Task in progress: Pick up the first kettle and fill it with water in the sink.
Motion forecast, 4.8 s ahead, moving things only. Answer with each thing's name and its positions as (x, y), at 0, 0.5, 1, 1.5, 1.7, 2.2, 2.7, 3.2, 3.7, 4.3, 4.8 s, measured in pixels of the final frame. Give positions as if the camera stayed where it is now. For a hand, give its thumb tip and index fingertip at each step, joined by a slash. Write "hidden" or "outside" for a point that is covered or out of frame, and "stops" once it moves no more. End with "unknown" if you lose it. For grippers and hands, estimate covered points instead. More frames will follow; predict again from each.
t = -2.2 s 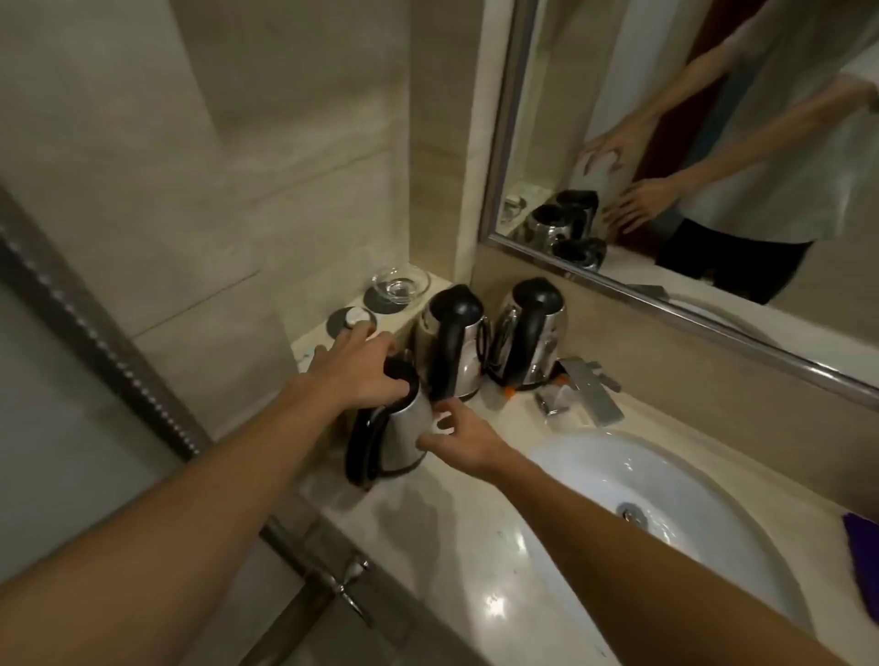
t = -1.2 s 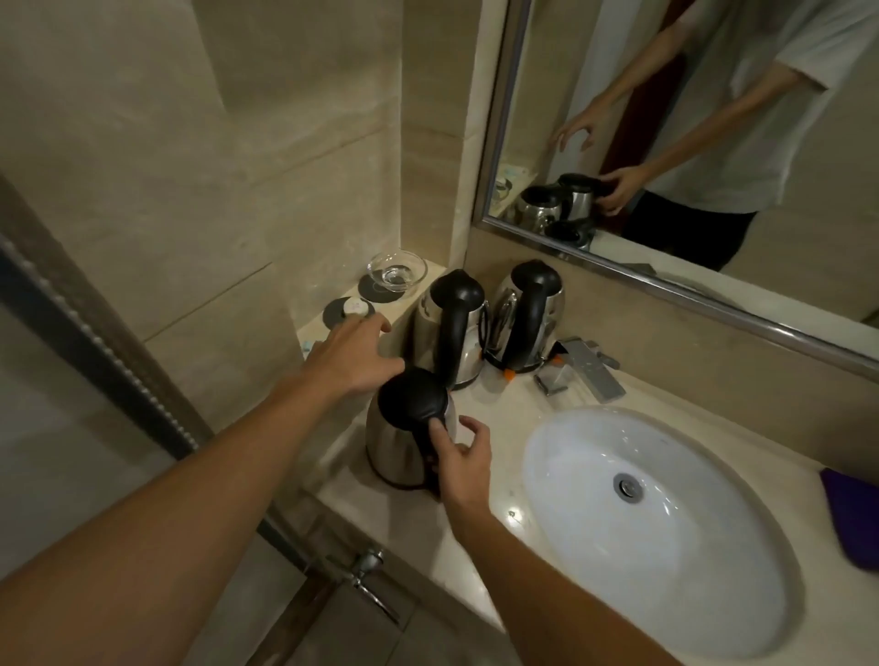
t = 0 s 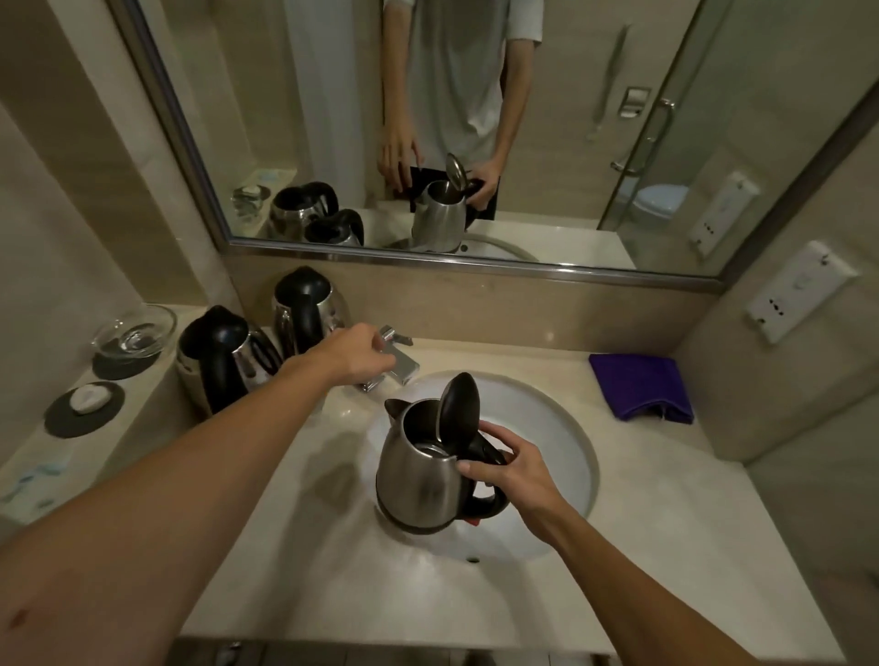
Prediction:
brushed steel kettle with black lid and handle: (429, 470) (470, 442) (444, 430) (425, 424) (422, 424) (421, 421) (422, 421) (422, 423) (422, 423) (428, 417) (428, 430)
left hand: (389, 361)/(385, 353) (420, 366)/(401, 356) (418, 334)/(412, 323) (414, 344)/(410, 329) (412, 346)/(409, 332) (418, 342)/(410, 323) (419, 339)/(407, 322) (420, 337)/(408, 322) (403, 321)/(408, 316) (370, 414)/(371, 401) (382, 453)/(381, 438)
right hand: (455, 466)/(470, 422) (492, 447)/(493, 407) (466, 429)/(463, 396) (452, 422)/(446, 390) (449, 420)/(443, 390) (447, 415)/(441, 385) (448, 415)/(442, 384) (450, 418)/(443, 388) (449, 421)/(445, 390) (452, 420)/(451, 387) (456, 436)/(454, 404)

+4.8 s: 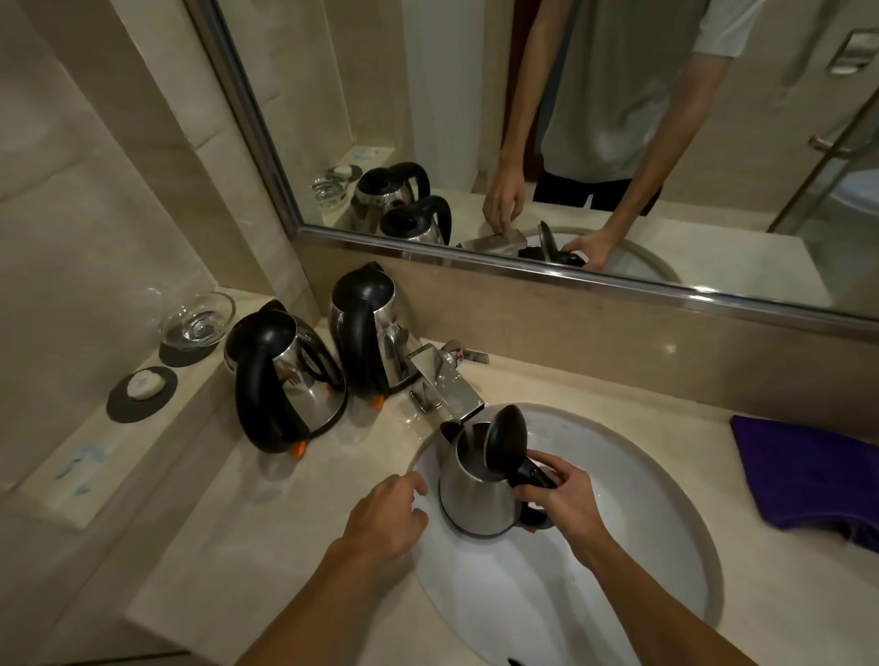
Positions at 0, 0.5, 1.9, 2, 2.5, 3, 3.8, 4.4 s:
left hand: (421, 503)/(425, 482) (432, 501)/(433, 481) (431, 479)/(427, 439) (426, 483)/(425, 444) (418, 486)/(420, 446) (430, 493)/(429, 453) stops

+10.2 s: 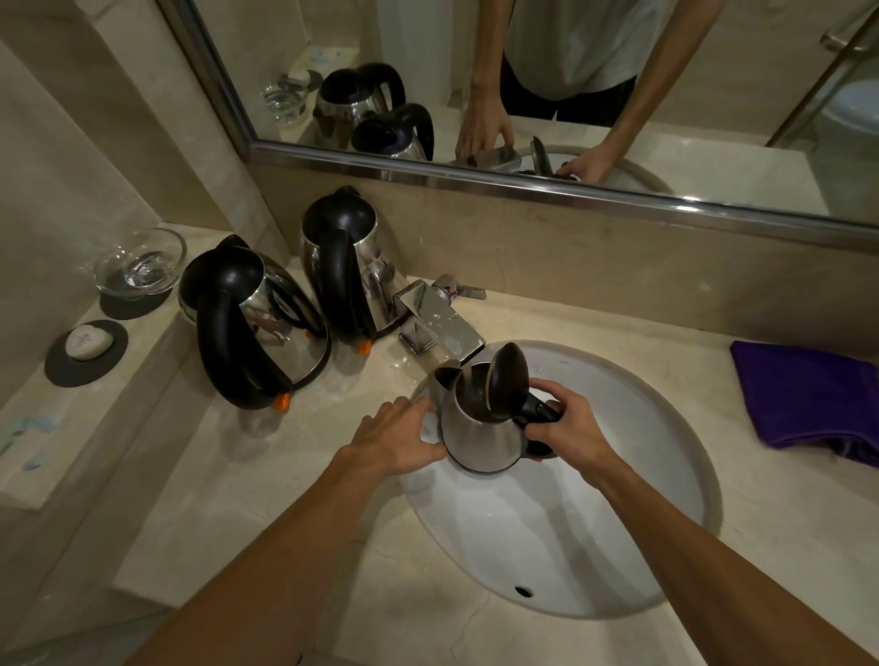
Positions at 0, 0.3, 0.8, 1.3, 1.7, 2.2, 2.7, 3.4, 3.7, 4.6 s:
left hand: (443, 442)/(435, 407) (446, 443)/(437, 407) (439, 438)/(432, 402) (433, 440)/(428, 400) (437, 438)/(431, 399) (432, 439)/(426, 400) (431, 433)/(425, 395) (427, 433)/(420, 396) (429, 425)/(423, 390) (500, 292)/(467, 312)

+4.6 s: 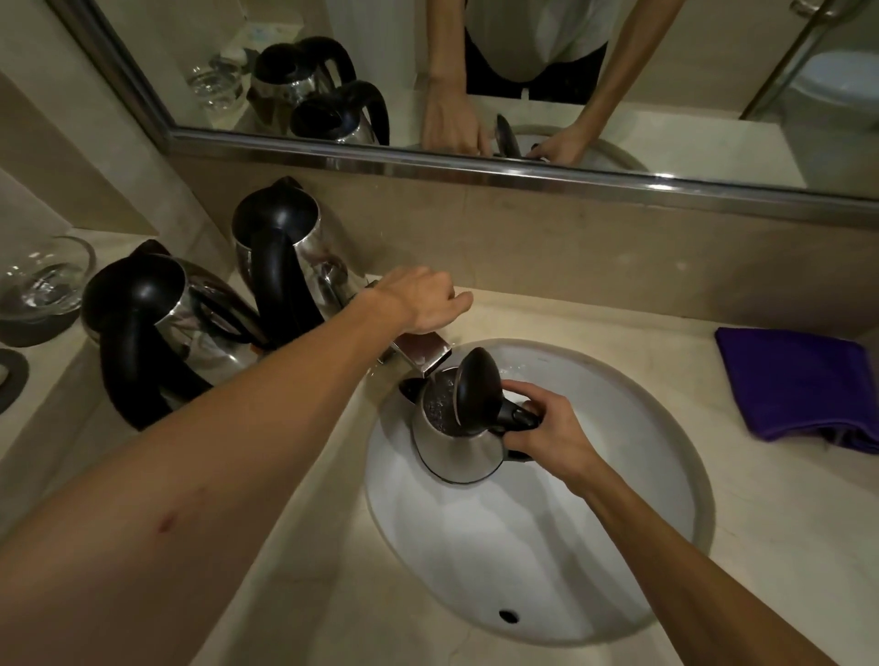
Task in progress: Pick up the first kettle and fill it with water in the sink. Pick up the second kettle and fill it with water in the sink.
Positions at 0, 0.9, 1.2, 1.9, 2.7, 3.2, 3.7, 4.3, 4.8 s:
brushed steel kettle with black lid and handle: (461, 427) (505, 448) (617, 446) (870, 579) outside outside outside outside outside
left hand: (467, 290)/(432, 314) (483, 393)/(495, 386) (664, 371)/(664, 329) outside outside outside outside outside (469, 528)/(456, 445)
right hand: (504, 443)/(494, 385) (565, 492)/(575, 412) (717, 517)/(747, 427) outside outside outside outside outside (551, 528)/(564, 451)

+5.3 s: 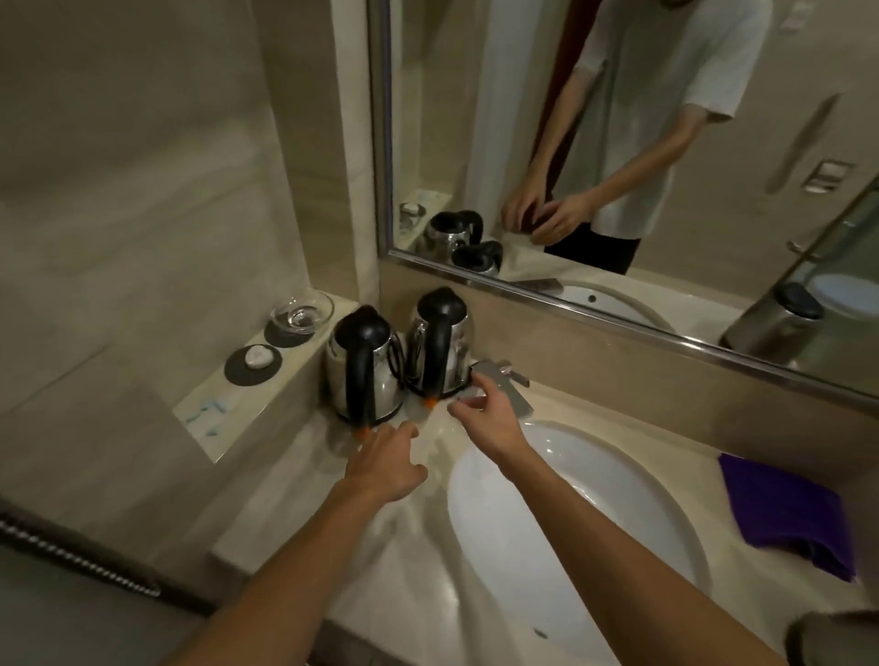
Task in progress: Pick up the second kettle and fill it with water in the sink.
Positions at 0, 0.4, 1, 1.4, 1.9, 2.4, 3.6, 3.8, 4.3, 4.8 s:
shiny steel kettle with black lid and handle: (439, 345) (438, 338) (437, 343) (430, 352) (433, 353) (484, 422) (612, 469) (614, 462) (601, 476) (554, 499)
left hand: (423, 464)/(415, 426) (414, 419)/(411, 391) (405, 411)/(412, 390) (394, 416)/(403, 394) (411, 426)/(422, 408) (420, 458)/(421, 466) (639, 443)/(653, 422) (654, 437)/(669, 413) (673, 446)/(681, 418) (607, 503)/(613, 465)
right hand: (448, 405)/(468, 372) (421, 345)/(460, 329) (437, 320)/(473, 328) (431, 330)/(465, 332) (461, 319)/(480, 323) (544, 407)/(542, 398) (706, 465)/(697, 460) (715, 455)/(695, 458) (624, 486)/(654, 448) (572, 502)/(587, 460)

